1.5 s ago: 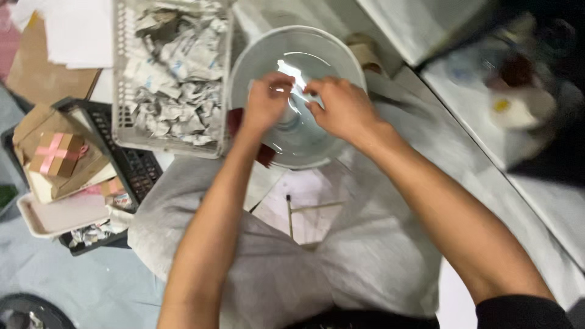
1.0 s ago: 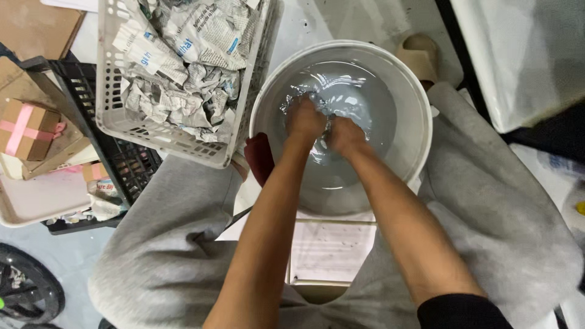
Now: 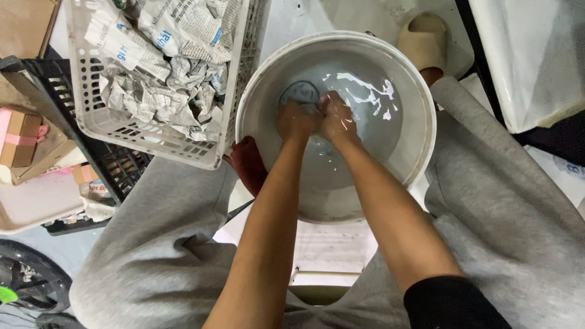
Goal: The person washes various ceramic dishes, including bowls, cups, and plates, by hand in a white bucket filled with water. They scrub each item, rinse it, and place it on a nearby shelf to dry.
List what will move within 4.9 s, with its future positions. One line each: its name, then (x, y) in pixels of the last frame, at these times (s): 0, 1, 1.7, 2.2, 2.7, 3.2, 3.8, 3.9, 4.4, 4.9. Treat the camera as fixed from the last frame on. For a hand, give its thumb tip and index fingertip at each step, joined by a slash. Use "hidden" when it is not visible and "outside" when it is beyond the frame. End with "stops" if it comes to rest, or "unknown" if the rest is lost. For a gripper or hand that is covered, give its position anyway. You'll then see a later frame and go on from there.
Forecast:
white saucer with blue-patterned underside: hidden (328, 109) (322, 113) (333, 101) (337, 117) (340, 117) (330, 112) (322, 112) (325, 109) (333, 110)
left hand: (315, 115)/(298, 104) (313, 102)/(314, 106) (311, 103)/(310, 105) (328, 108)/(317, 93) (318, 106)/(321, 118) (346, 119)/(333, 108) (324, 115)/(315, 111) (315, 112)/(305, 110) (312, 104)/(317, 101) (320, 105)/(325, 103)
right hand: (317, 111)/(324, 102) (339, 96)/(338, 98) (334, 94)/(334, 87) (333, 102)/(338, 86) (342, 105)/(348, 112) (345, 98)/(356, 100) (345, 120)/(337, 90) (335, 136)/(328, 105) (332, 101)/(334, 108) (342, 96)/(336, 97)

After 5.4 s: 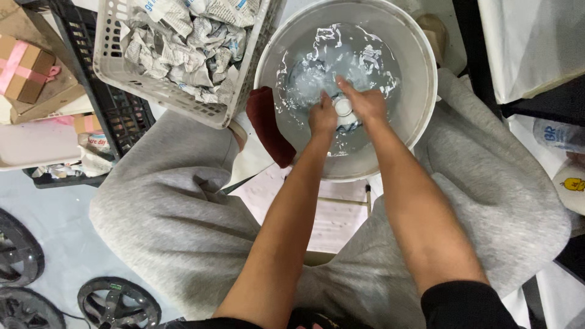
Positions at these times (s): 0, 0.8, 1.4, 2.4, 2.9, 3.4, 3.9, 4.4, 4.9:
white saucer with blue-patterned underside: (344, 110) (333, 107) (330, 94) (334, 86) (333, 96) (315, 95) (341, 68) (376, 30) (381, 53)
left hand: (324, 89)/(329, 106) (322, 93)/(328, 102) (316, 79)/(318, 77) (341, 96)/(330, 84) (317, 86)/(318, 88) (317, 83)/(292, 85) (319, 76)/(335, 84) (331, 89)/(334, 82) (358, 54)/(356, 20)
right hand: (340, 88)/(352, 107) (330, 114)/(330, 107) (345, 80)/(350, 100) (347, 83)/(342, 94) (340, 85)/(345, 96) (325, 100)/(326, 85) (351, 70)/(356, 55) (382, 35)/(389, 2) (399, 67)/(401, 33)

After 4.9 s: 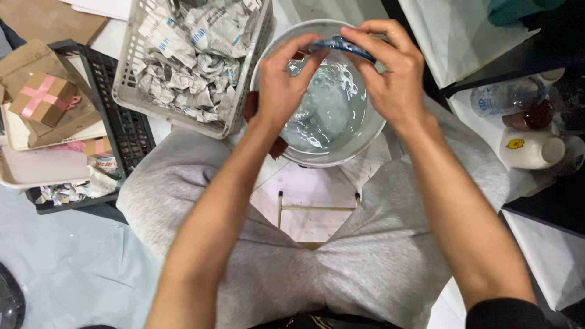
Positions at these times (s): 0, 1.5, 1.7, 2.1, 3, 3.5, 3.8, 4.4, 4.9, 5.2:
white saucer with blue-patterned underside: (336, 48) (322, 88) (330, 78) (319, 89) (316, 99) (327, 88) (331, 90) (368, 58) (371, 86) (480, 120)
dark red cloth: (261, 123) (268, 124) (267, 123) (266, 132) (225, 121) (233, 138) stops
left hand: (323, 53)/(319, 30) (278, 125)/(278, 119) (278, 131)/(276, 127) (254, 127)/(265, 125) (216, 108)/(203, 89) (309, 110)/(307, 77) (315, 114)/(313, 76) (304, 52)/(317, 42) (302, 80)/(305, 73) (362, 92)/(368, 87)
right hand: (349, 55)/(343, 29) (329, 95)/(320, 77) (338, 85)/(329, 75) (326, 92)/(321, 82) (324, 99)/(319, 89) (334, 93)/(328, 80) (339, 92)/(331, 77) (368, 58)/(356, 49) (352, 80)/(358, 66) (468, 119)/(457, 105)

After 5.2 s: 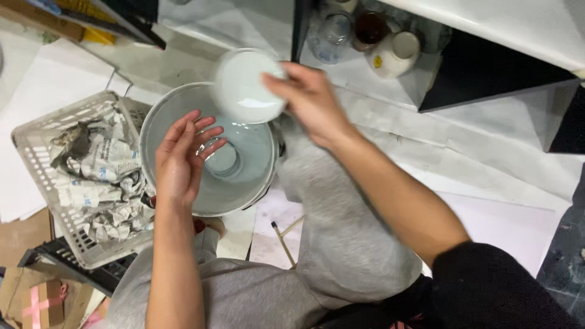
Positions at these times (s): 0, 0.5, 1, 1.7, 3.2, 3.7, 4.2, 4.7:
white saucer with blue-patterned underside: (250, 86) (407, 149) (414, 148) (240, 78) (276, 12) stops
teal cup: outside outside outside outside outside outside outside (198, 27)
left hand: (188, 125)/(198, 114) (332, 125)/(332, 109) (409, 144)/(409, 128) (220, 97)/(205, 72) (221, 27)/(245, 19) outside outside (188, 68)/(196, 67)
right hand: (267, 79)/(261, 70) (429, 150)/(422, 146) (442, 149)/(431, 144) (268, 71)/(251, 59) (165, 38)/(215, 12) outside outside (199, 43)/(204, 45)

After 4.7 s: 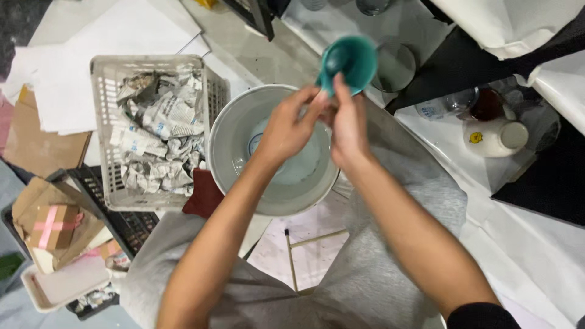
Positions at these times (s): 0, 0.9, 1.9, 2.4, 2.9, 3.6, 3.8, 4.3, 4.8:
teal cup: (348, 64) (273, 131) (293, 145) (292, 143) (292, 144) (288, 144) (289, 140) (286, 136) (290, 140)
left hand: (323, 99)/(323, 97) (278, 148)/(287, 155) (291, 164)/(290, 162) (289, 166)/(288, 161) (291, 164)/(287, 157) (288, 153)/(289, 161) (287, 150)/(290, 159) (298, 152)/(298, 157) (301, 168)/(300, 166)
right hand: (338, 76)/(333, 74) (276, 149)/(294, 129) (297, 177)/(296, 167) (294, 187)/(289, 171) (284, 191)/(289, 175) (292, 182)/(291, 159) (290, 179)/(287, 151) (293, 165)/(300, 149) (296, 155)/(299, 152)

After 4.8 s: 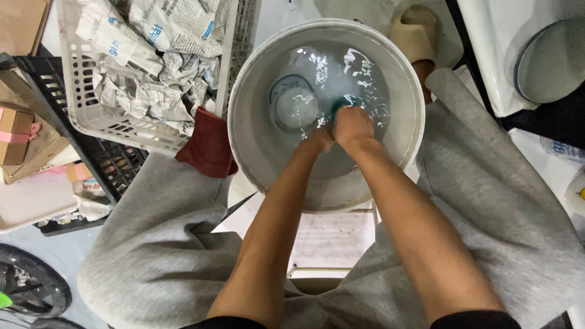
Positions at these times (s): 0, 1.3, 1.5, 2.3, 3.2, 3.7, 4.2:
teal cup: (345, 110) (326, 130) (326, 135) hidden (328, 158) stops
small blue-and-white patterned lid: (297, 108) (306, 93) (313, 94) (320, 129) (312, 134) (313, 124) (311, 130)
left hand: (335, 138)/(332, 134) (324, 135)/(317, 128) (318, 132)/(309, 129) (322, 122)/(313, 110) (318, 110)/(306, 105) (306, 100)/(309, 102) (304, 106)/(306, 108)
right hand: (341, 126)/(344, 123) (329, 85)/(330, 75) (335, 89)/(334, 72) (333, 122)/(333, 108) (310, 149)/(312, 135) (321, 111)/(328, 97) (320, 114)/(322, 103)

